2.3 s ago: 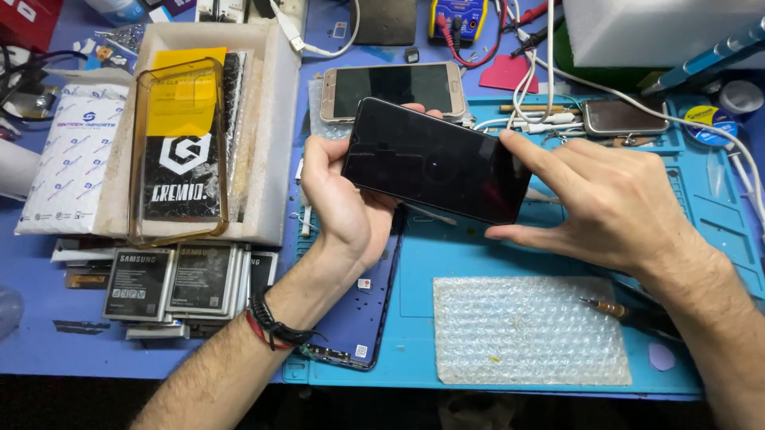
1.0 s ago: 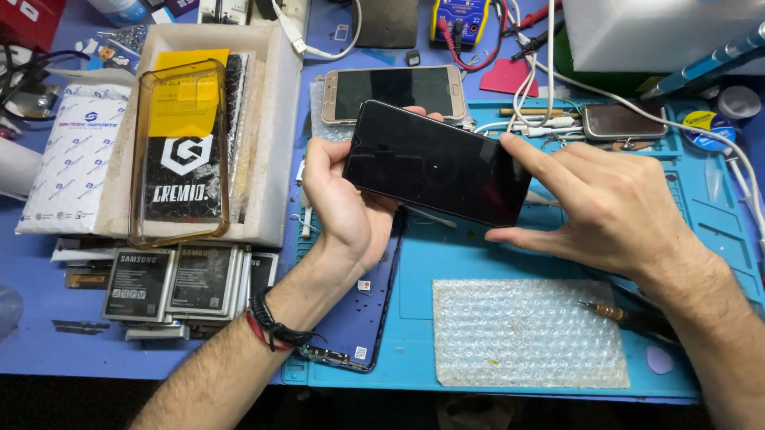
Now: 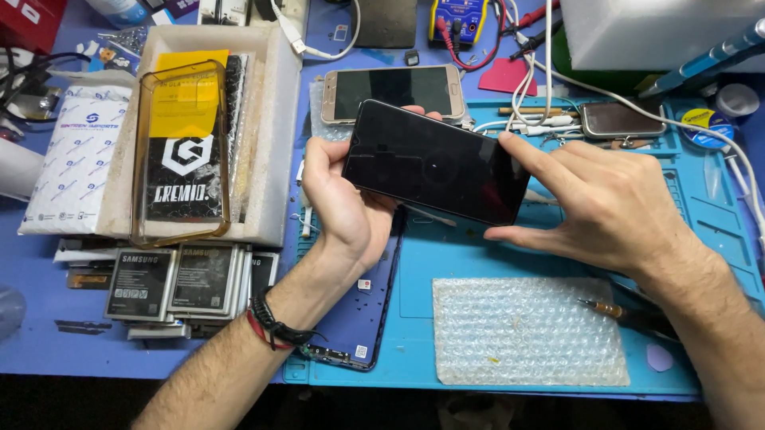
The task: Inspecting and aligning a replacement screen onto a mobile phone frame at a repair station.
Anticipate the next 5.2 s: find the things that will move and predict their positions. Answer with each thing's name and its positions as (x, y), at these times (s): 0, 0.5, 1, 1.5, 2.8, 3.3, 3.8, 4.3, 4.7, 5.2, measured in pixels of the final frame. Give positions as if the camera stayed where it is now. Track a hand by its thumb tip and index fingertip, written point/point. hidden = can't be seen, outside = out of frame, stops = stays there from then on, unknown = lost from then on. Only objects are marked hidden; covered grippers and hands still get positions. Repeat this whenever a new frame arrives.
right hand: (488, 233)/(509, 139) (490, 234)/(509, 137) (489, 233)/(509, 139) (488, 234)/(509, 139) (490, 233)/(510, 139) (489, 234)/(510, 139) (488, 235)/(514, 123) (490, 236)/(510, 128) (489, 236)/(513, 126) (490, 235)/(505, 139)

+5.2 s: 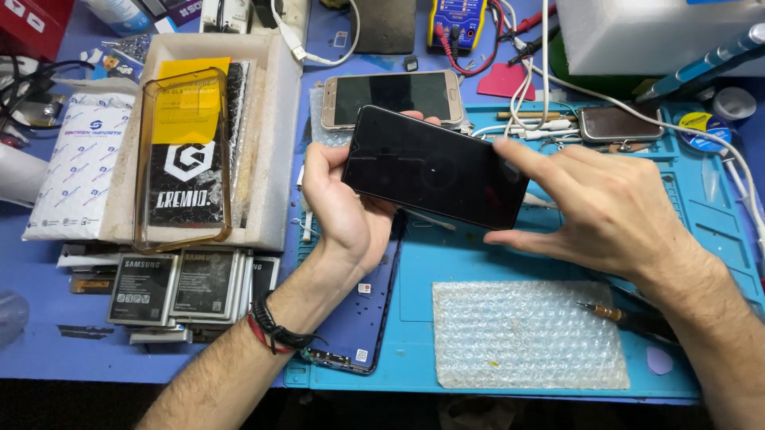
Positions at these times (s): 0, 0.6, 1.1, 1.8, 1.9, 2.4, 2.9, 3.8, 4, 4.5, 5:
right hand: (489, 238)/(503, 143) (488, 240)/(507, 139) (489, 237)/(504, 150) (491, 242)/(515, 136) (492, 243)/(516, 134) (490, 237)/(510, 155) stops

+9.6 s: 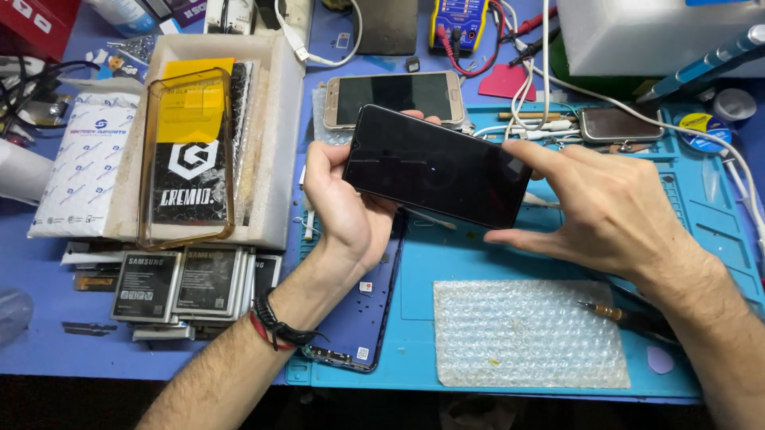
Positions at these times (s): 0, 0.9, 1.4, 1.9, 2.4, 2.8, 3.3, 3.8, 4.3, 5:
right hand: (492, 237)/(515, 145) (490, 240)/(511, 133) (491, 241)/(514, 131) (489, 242)/(514, 129) (491, 239)/(514, 144) (489, 241)/(513, 142) (490, 237)/(512, 150) (485, 231)/(515, 130) (487, 234)/(513, 136) (485, 235)/(517, 122)

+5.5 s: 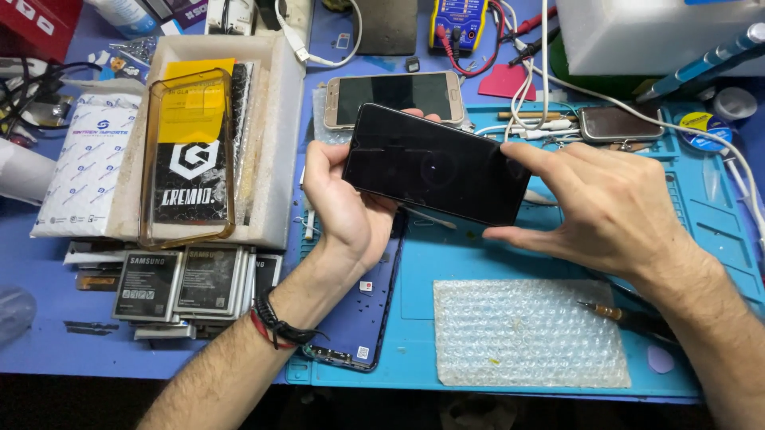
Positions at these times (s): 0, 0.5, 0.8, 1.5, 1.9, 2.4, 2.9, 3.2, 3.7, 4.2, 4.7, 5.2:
right hand: (486, 230)/(512, 149) (487, 228)/(518, 141) (487, 228)/(515, 148) (490, 233)/(521, 132) (489, 234)/(518, 129) (486, 229)/(516, 146) (490, 234)/(523, 133) (487, 230)/(513, 148) (488, 235)/(517, 134) (489, 234)/(522, 127) (488, 236)/(516, 134) (488, 238)/(516, 135)

